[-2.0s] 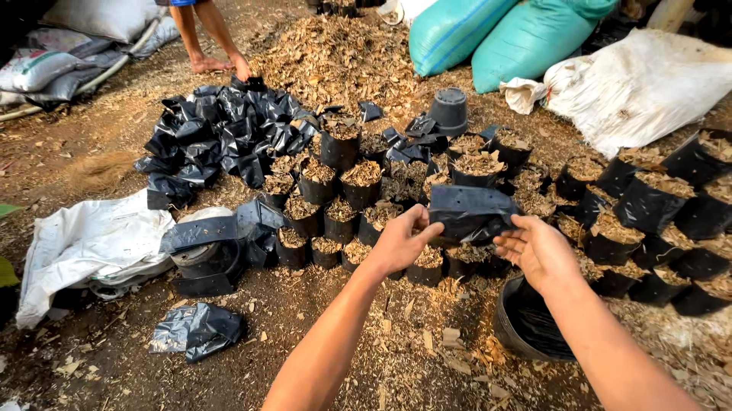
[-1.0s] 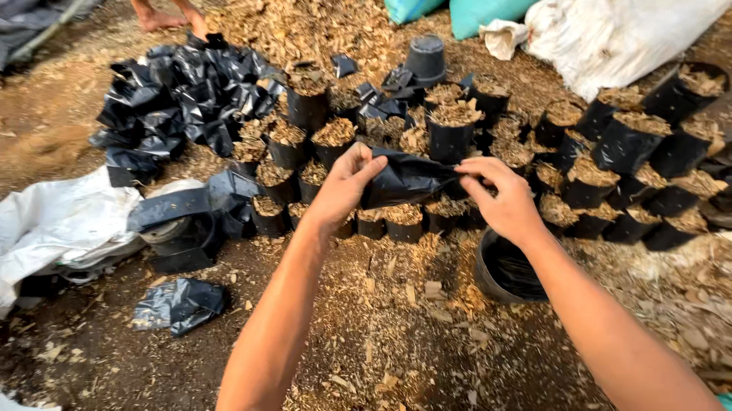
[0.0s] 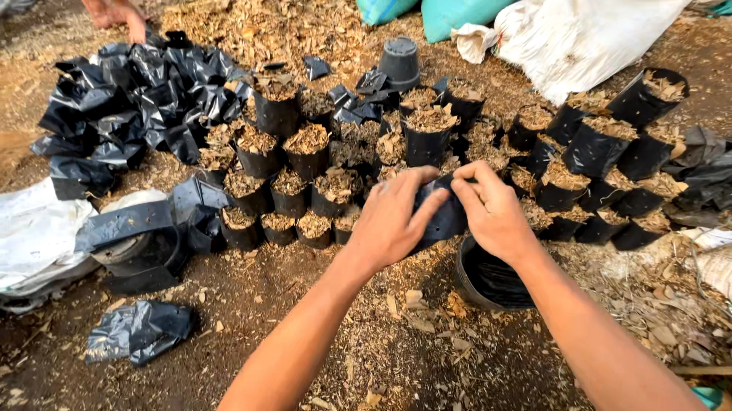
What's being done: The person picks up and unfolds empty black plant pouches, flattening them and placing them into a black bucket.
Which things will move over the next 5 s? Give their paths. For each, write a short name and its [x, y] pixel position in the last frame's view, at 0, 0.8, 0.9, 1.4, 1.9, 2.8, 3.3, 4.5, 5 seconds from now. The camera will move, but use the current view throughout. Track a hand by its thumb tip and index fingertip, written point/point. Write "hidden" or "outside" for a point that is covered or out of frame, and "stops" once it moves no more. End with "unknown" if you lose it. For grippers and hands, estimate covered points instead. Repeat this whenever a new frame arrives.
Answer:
black plastic plant pouch: [441, 212] [402, 207] [415, 192] [395, 174] [389, 156] [379, 176] [410, 167] [407, 174] [523, 102]
left hand: [443, 195]/[431, 172] [381, 192]/[373, 208] [369, 181]/[358, 203] [429, 168]/[459, 187] [340, 138]/[366, 132] [348, 141]/[380, 144] [363, 167]/[362, 139] [363, 169]/[362, 159] [366, 172]/[370, 179]
right hand: [457, 181]/[458, 178] [439, 189]/[430, 207] [454, 178]/[442, 196] [428, 184]/[421, 198] [417, 184]/[413, 201] [399, 196]/[380, 210] [433, 180]/[415, 184] [432, 173]/[414, 184] [464, 153]/[473, 145]

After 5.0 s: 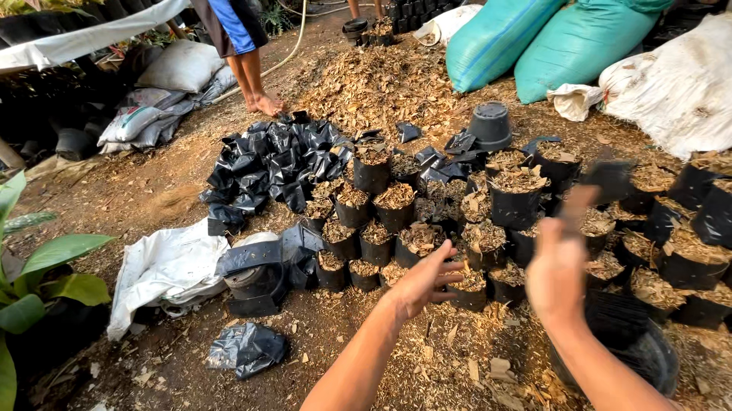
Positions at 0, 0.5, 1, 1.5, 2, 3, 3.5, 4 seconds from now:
black plastic plant pouch: [606, 185] [470, 245] [454, 234] [445, 216] [411, 247] [503, 254] outside outside
left hand: [445, 243]/[450, 248] [476, 245]/[506, 256] [461, 244]/[478, 274] [354, 217]/[378, 202] [425, 241]/[450, 240] [388, 237]/[407, 222] outside outside/[644, 400]
right hand: [543, 232]/[554, 224] [506, 243]/[491, 244] [478, 261]/[471, 286] [478, 252]/[473, 244] [460, 291]/[467, 258] [536, 266]/[518, 277] outside outside

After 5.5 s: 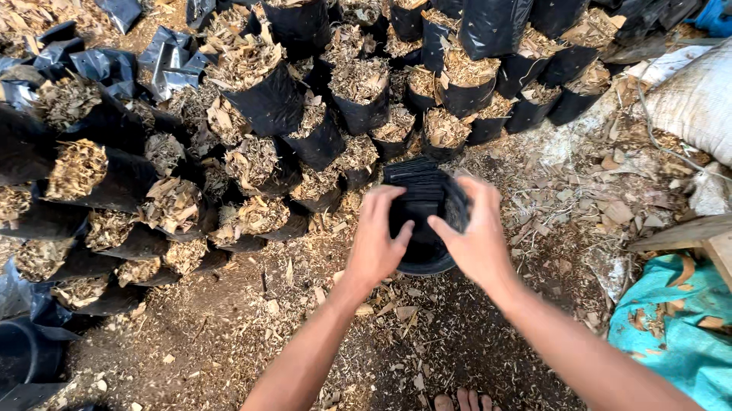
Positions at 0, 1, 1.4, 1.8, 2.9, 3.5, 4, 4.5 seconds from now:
left hand: [409, 228]/[404, 198] [414, 196]/[387, 195] [406, 197]/[378, 201] [401, 189]/[379, 186] [394, 208]/[377, 201] [464, 253]/[455, 240] [407, 228]/[420, 212] [422, 213]/[415, 193]
right hand: [426, 231]/[441, 196] [411, 220]/[441, 179] [425, 236]/[452, 198] [419, 224]/[441, 180] [428, 244]/[465, 212] [496, 198]/[501, 185] [410, 242]/[413, 241] [403, 228]/[399, 217]

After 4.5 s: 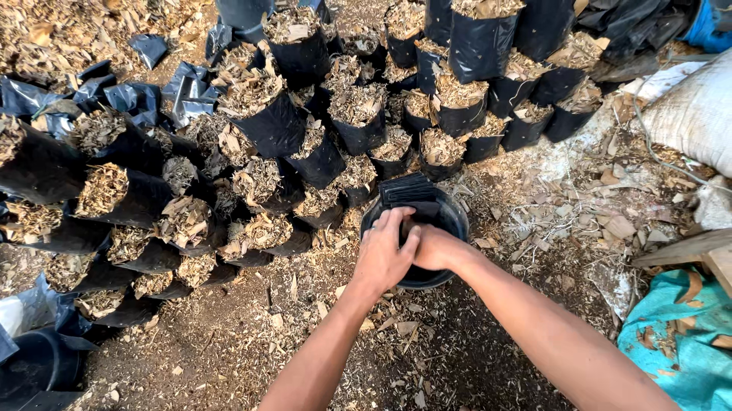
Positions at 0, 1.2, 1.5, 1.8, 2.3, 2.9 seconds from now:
left hand: [417, 231]/[411, 212] [413, 227]/[376, 215] [406, 230]/[380, 208] [408, 231]/[378, 205] [399, 243]/[368, 217] [420, 261]/[420, 239]
right hand: [403, 247]/[400, 235] [422, 255]/[427, 256] [420, 242]/[442, 195] [424, 228]/[430, 189] [439, 244]/[452, 224] [428, 273]/[429, 264]

